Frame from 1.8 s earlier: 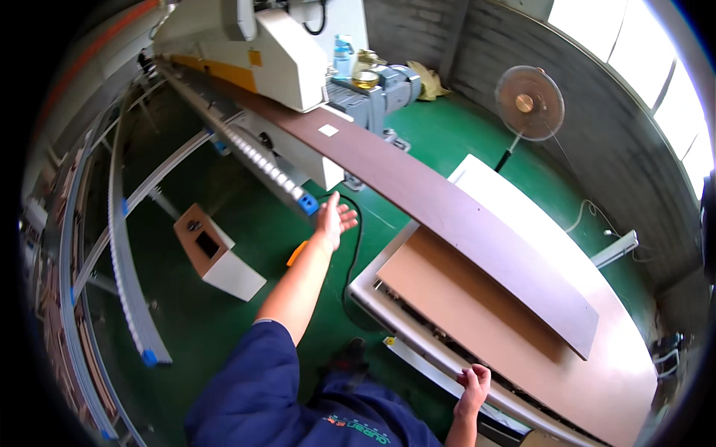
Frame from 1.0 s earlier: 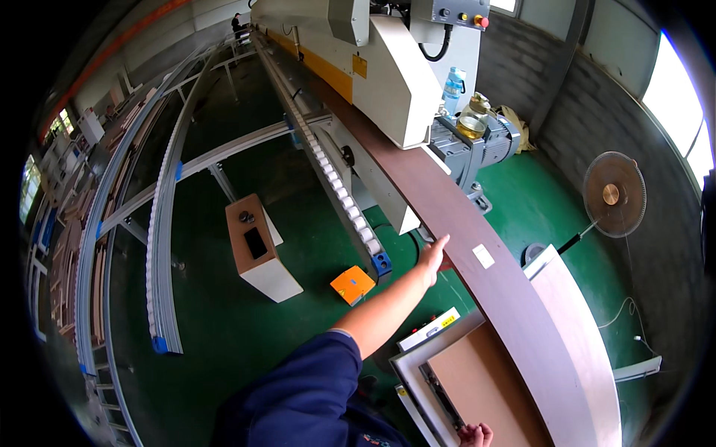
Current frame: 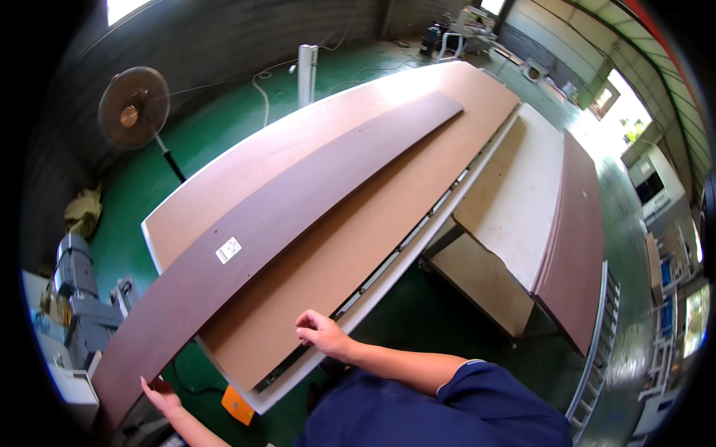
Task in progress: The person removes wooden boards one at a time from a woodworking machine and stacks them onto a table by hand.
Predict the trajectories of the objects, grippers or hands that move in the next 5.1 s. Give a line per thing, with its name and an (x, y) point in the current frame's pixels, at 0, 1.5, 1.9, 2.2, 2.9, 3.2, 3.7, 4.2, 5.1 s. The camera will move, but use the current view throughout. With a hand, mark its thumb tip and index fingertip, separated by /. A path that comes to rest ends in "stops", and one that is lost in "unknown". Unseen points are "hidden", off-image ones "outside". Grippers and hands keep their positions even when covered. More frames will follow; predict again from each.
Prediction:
long narrow brown board: (213, 268) (239, 300) (382, 256) (520, 224) (585, 279) (598, 289) (613, 268) (603, 254) (600, 248)
left hand: (139, 376)/(145, 368) (258, 360)/(276, 359) (196, 357)/(191, 359) (284, 368)/(276, 394) (388, 357)/(371, 382) (448, 354)/(427, 377) (515, 329)/(500, 351) (533, 272)/(521, 282) (515, 326)/(502, 316)
right hand: (297, 330)/(296, 326) (294, 284)/(288, 281) (363, 292)/(353, 284) (422, 292)/(409, 284) (505, 316)/(496, 307) (524, 321)/(517, 315) (555, 301)/(547, 300) (556, 311)/(553, 303) (538, 300)/(550, 286)

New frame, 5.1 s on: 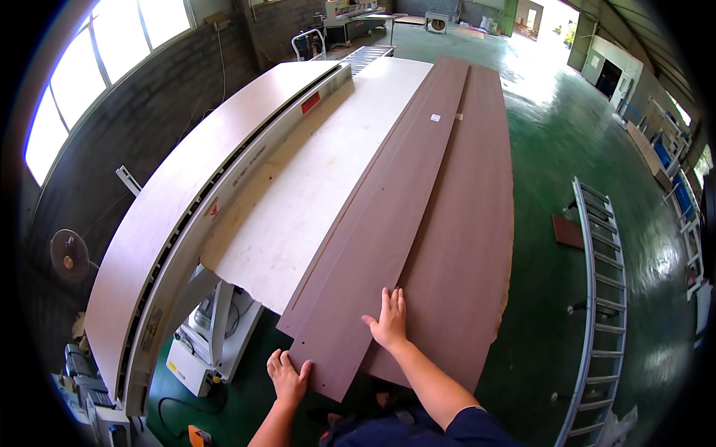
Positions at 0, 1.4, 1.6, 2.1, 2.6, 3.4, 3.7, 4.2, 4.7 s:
long narrow brown board: (392, 207) (416, 194) (423, 198) (459, 224) (469, 223) (491, 214) (484, 218) hidden hidden
left hand: (310, 364)/(285, 353) (381, 319)/(346, 302) (385, 322)/(352, 305) (432, 338)/(414, 310) (459, 311)/(450, 281) (479, 302)/(474, 273) (481, 300)/(475, 269) (227, 431)/(245, 439) outside
right hand: (365, 317)/(387, 289) (383, 336)/(409, 316) (379, 359)/(404, 338) (438, 409)/(470, 396) (446, 390)/(477, 380) (458, 379)/(483, 371) (475, 362)/(500, 358) (372, 321)/(381, 302) (195, 402)/(188, 395)

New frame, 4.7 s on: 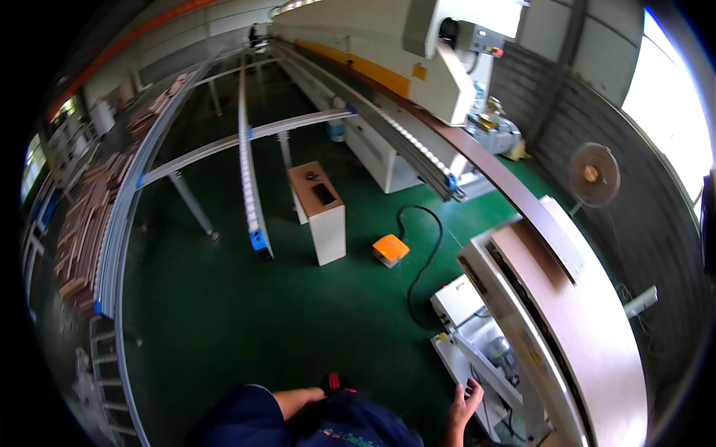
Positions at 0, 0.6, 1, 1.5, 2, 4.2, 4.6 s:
long narrow brown board: (453, 134) (453, 134) (453, 134) (491, 199) (487, 186) (531, 251) (533, 241)
left hand: (330, 402)/(321, 404) (383, 332)/(382, 340) (445, 228)/(448, 235) (465, 167)/(466, 177) (496, 194)/(496, 201) (495, 206)/(495, 207) (515, 231)/(509, 236)
right hand: (460, 388)/(470, 382) (504, 348)/(505, 343) (530, 359)/(528, 356) (535, 311)/(533, 308) (532, 311)/(529, 311) (525, 250)/(518, 252) (539, 254)/(534, 253)

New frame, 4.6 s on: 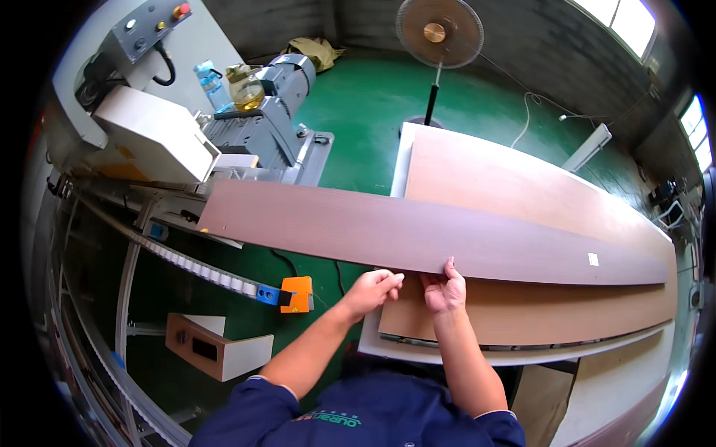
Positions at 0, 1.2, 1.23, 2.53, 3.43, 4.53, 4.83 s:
long narrow brown board: (431, 237) (608, 387) (610, 391) (589, 444) outside outside outside
left hand: (400, 278)/(397, 291) (483, 351)/(449, 352) (486, 354)/(453, 355) (543, 411)/(528, 409) outside outside outside
right hand: (452, 256)/(443, 253) (563, 397)/(562, 387) (564, 400)/(563, 390) outside outside outside outside

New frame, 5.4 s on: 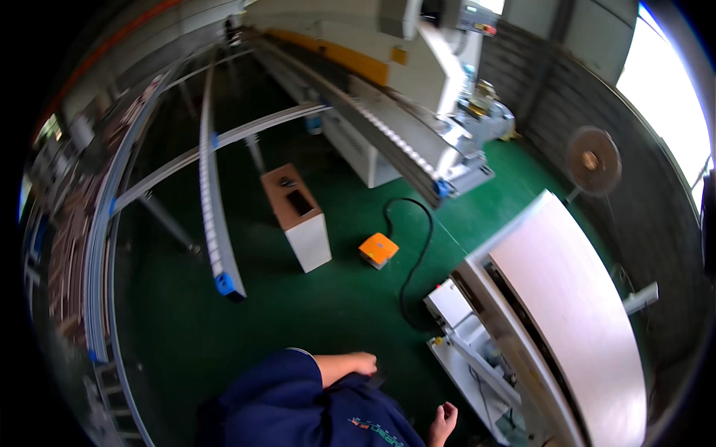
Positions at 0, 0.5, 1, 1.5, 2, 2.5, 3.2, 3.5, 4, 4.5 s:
left hand: (369, 368)/(368, 365) (314, 359)/(308, 361) (343, 359)/(338, 360) (346, 356)/(342, 356) (299, 307)/(297, 305) (228, 276)/(205, 264) stops
right hand: (438, 407)/(444, 403) (435, 339)/(436, 335) (488, 295)/(491, 285) (483, 291)/(490, 277) (476, 290)/(483, 277) (488, 268)/(497, 257) (485, 272)/(498, 258) (484, 274)/(497, 259) (483, 273)/(495, 257) (492, 243)/(500, 233)

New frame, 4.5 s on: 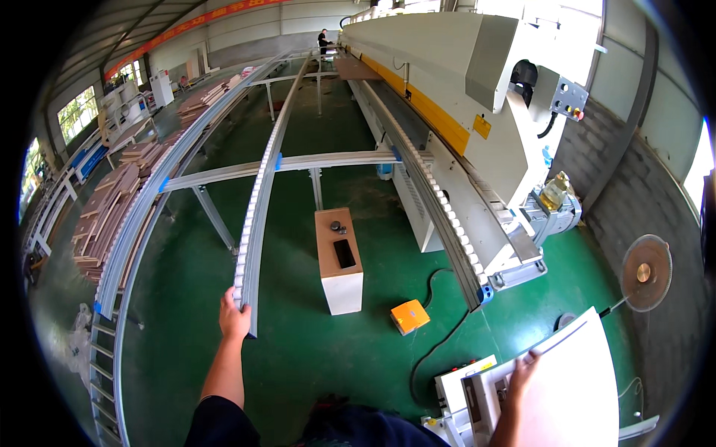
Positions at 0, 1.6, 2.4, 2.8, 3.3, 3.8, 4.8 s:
left hand: (245, 307)/(231, 289) (251, 304)/(236, 288) (245, 309)/(231, 290) (251, 307)/(233, 279) (256, 287)/(239, 261) (253, 288)/(238, 263) (337, 264)/(332, 263)
right hand: (517, 360)/(529, 352) (648, 390)/(673, 329) (501, 379)/(509, 375) (499, 381)/(510, 378) (477, 381)/(493, 375) (441, 338)/(450, 333) (443, 302)/(440, 301)

